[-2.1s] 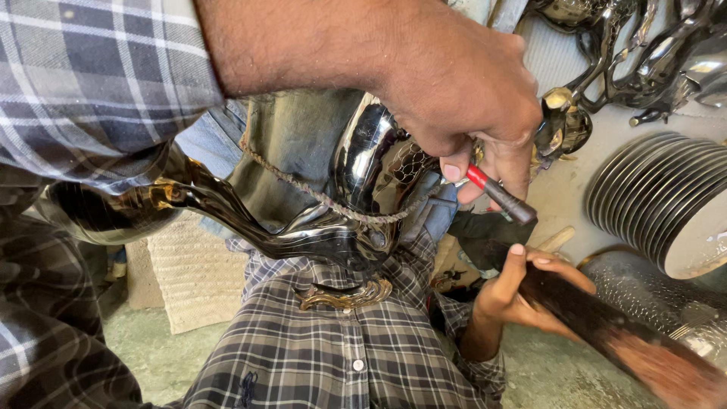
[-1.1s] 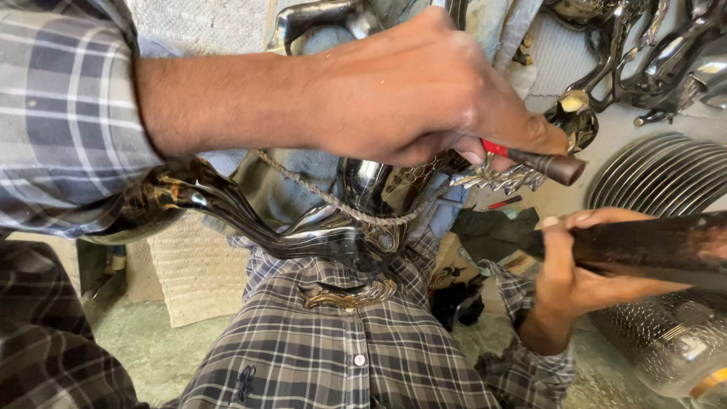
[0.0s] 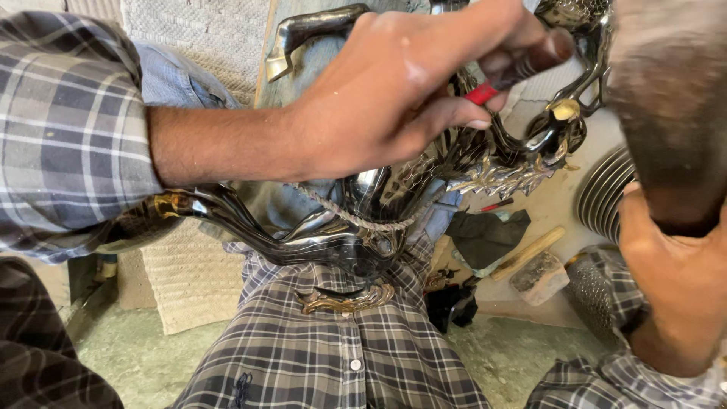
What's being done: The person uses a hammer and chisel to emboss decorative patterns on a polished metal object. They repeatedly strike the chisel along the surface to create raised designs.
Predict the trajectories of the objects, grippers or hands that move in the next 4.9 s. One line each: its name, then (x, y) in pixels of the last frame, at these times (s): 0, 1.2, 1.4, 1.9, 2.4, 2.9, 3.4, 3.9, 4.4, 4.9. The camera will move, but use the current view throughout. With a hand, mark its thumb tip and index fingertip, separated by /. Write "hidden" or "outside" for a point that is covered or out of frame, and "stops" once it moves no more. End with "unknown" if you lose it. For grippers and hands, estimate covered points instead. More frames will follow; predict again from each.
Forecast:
metal chisel with red band: (505, 78) (517, 152) (516, 174) (502, 187) (522, 159) (526, 93) (525, 350) (528, 286) (531, 226) (503, 125)
dark wooden mallet stick: (676, 119) (603, 192) (614, 213) (588, 266) (632, 247) (660, 211) (624, 167) (562, 182) (550, 248) (578, 219)
left hand: (482, 108)/(526, 42) (483, 178)/(546, 143) (490, 179)/(546, 198) (468, 189)/(505, 226) (473, 155)/(530, 137) (489, 111)/(556, 63) (505, 377)/(553, 344) outside (502, 219)/(570, 241) (465, 140)/(543, 103)
right hand: (631, 193)/(675, 171) (535, 227)/(639, 218) (523, 228)/(626, 234) (527, 240)/(614, 274) (550, 223)/(677, 257) (588, 208)/(717, 195) (544, 201)/(658, 187) (481, 206)/(568, 194) (470, 206)/(526, 208) (474, 224)/(543, 203)

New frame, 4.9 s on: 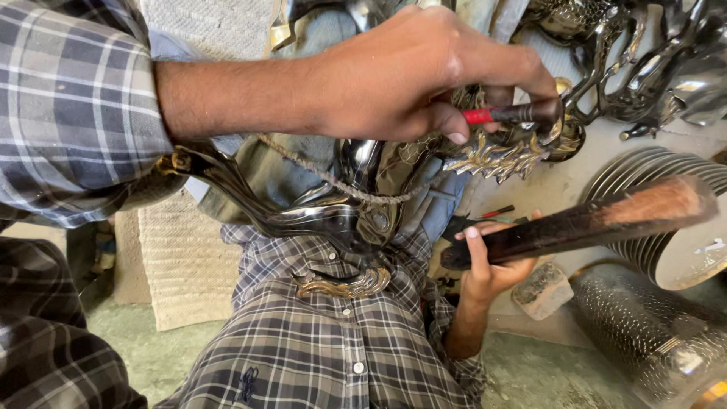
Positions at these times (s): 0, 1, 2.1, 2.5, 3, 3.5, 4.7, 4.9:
metal chisel with red band: (500, 115) (497, 149) (499, 169) (499, 174) (499, 163) (495, 115) (446, 75) (493, 97)
dark wooden mallet stick: (579, 225) (584, 197) (606, 251) (643, 313) (645, 235) (651, 121) (720, 64) (714, 137)
left hand: (464, 132)/(539, 90) (464, 152)/(552, 126) (471, 180)/(540, 174) (466, 178)/(561, 175) (453, 158)/(552, 146) (437, 130)/(534, 81) (449, 111)/(460, 37) (471, 119)/(520, 66)
right hand: (475, 230)/(544, 210) (526, 237)/(625, 224) (521, 247)/(620, 268) (567, 258)/(700, 331) (548, 230)/(671, 243) (574, 193)/(702, 139) (639, 139)/(655, 141) (622, 180)/(711, 150)

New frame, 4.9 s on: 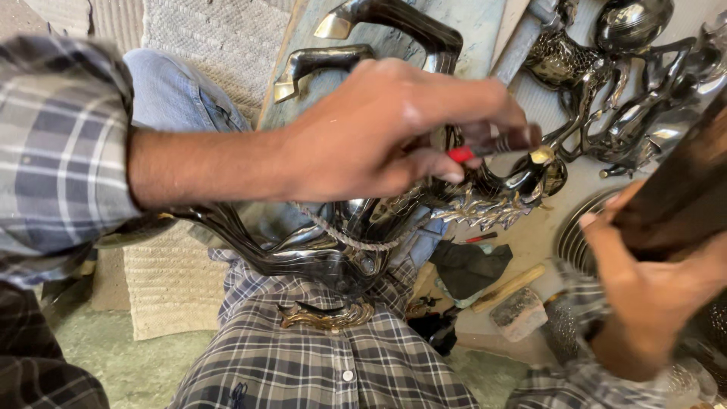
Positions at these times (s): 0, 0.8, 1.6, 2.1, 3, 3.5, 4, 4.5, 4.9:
metal chisel with red band: (483, 149) (490, 199) (493, 217) (490, 189) (486, 187) (465, 145) (442, 126) (470, 143) (478, 169)
dark wooden mallet stick: (682, 193) (622, 316) (563, 266) (592, 259) (603, 250) (570, 159) (556, 124) (640, 218) (615, 191)
left hand: (461, 165)/(509, 126) (449, 205)/(491, 188) (454, 223)/(481, 226) (438, 194)/(497, 178) (440, 186)/(528, 164) (427, 163)/(490, 119) (431, 154)/(448, 96) (449, 170)/(502, 112) (432, 172)/(511, 144)
right hand: (598, 223)/(678, 206) (541, 273)/(661, 319) (502, 267)/(591, 291) (503, 263)/(611, 278) (509, 252)/(622, 243) (557, 232)/(644, 184) (571, 202)/(614, 109) (566, 222)/(678, 195) (527, 233)/(631, 194)

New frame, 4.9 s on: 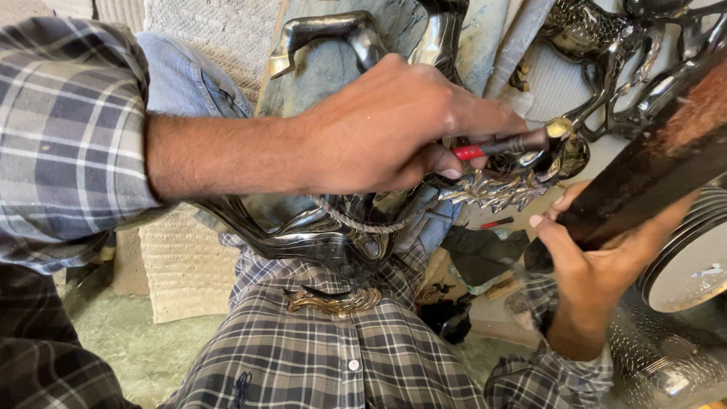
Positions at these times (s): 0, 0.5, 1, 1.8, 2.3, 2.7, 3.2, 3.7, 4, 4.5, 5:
metal chisel with red band: (491, 149) (499, 169) (492, 187) (474, 243) (538, 214) (510, 200) (499, 221) (498, 218) (512, 186) (507, 139) (469, 91)
dark wooden mallet stick: (642, 170) (641, 255) (570, 220) (569, 327) (577, 322) (584, 286) (619, 368) (611, 367) (663, 315) (699, 230) (618, 85)
left hand: (442, 154)/(526, 120) (453, 171)/(560, 155) (456, 181)/(541, 182) (433, 234)/(484, 275) (489, 221)/(522, 217) (481, 204)/(535, 190) (462, 221)/(521, 240) (472, 212)/(545, 245) (478, 180)/(569, 171) (460, 138)/(548, 104) (461, 125)/(502, 40)
right hand: (545, 217)/(661, 174) (559, 246)/(712, 269) (503, 245)/(614, 238) (499, 276)/(544, 284) (501, 269)/(586, 305) (502, 263)/(590, 296) (541, 282)/(625, 338) (559, 273)/(587, 291) (580, 265)/outside (633, 221)/outside (637, 161)/(676, 113)

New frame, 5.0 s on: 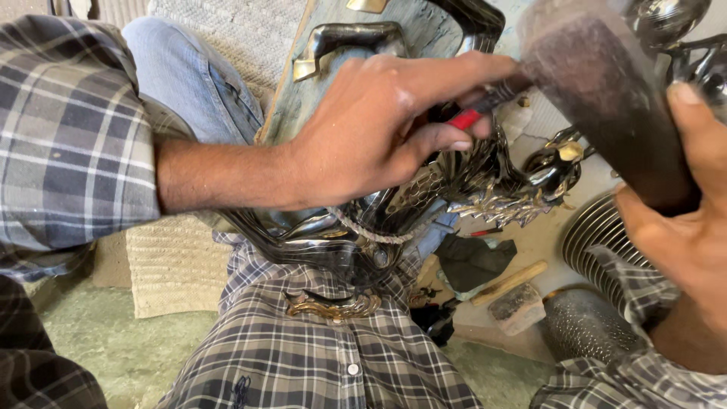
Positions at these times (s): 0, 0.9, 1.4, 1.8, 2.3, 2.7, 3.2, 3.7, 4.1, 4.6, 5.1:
metal chisel with red band: (483, 106) (501, 110) (512, 168) (508, 186) (496, 214) (490, 226) (487, 233) (490, 234) (479, 239) (512, 195) (507, 200)
dark wooden mallet stick: (613, 108) (674, 111) (647, 232) (595, 232) (584, 261) (619, 359) (625, 359) (621, 365) (608, 367) (583, 261) (633, 329)
left hand: (471, 138)/(521, 60) (485, 153)/(531, 82) (474, 189)/(563, 153) (470, 203)/(564, 179) (463, 222)/(546, 233) (456, 228)/(543, 257) (449, 232)/(535, 269) (454, 239)/(534, 273) (445, 240)/(506, 279) (475, 207)/(507, 183) (471, 213)/(566, 196)
right hand: (626, 182)/(665, 139) (596, 195)/(708, 133) (555, 255)/(666, 257) (546, 267)/(606, 264) (518, 266)/(609, 273) (556, 280)/(621, 317) (541, 277)/(589, 297) (588, 306)/(685, 375) (545, 282)/(586, 298) (519, 261)/(607, 279) (552, 277)/(677, 329)

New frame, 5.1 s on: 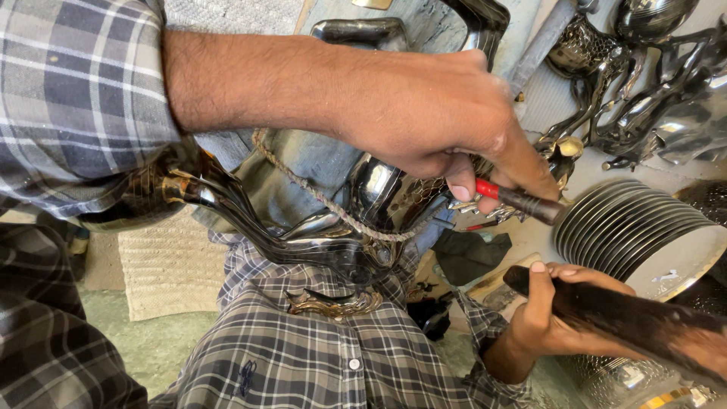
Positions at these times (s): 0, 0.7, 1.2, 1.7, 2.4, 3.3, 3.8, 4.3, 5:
metal chisel with red band: (505, 195) (509, 170) (489, 117) (541, 124) (512, 213) (530, 240) (496, 250) (504, 249) (526, 193)
dark wooden mallet stick: (625, 318) (639, 210) (663, 153) (663, 177) (637, 379) (587, 338) (590, 387) (553, 327) (665, 292)
left hand: (470, 209)/(564, 190) (456, 173)/(561, 143) (455, 148)/(522, 82) (499, 141)/(586, 90) (477, 218)/(565, 227) (480, 224)/(537, 289) (486, 231)/(545, 292) (491, 231)/(548, 286) (497, 195)/(574, 183)
right hand: (547, 269)/(667, 317) (540, 238)/(668, 219) (585, 213)/(688, 171) (568, 222)/(693, 204) (570, 318)/outside (529, 280)/(602, 321) (543, 294)/(561, 314) (548, 271)/(554, 302) (594, 286)/(690, 310)

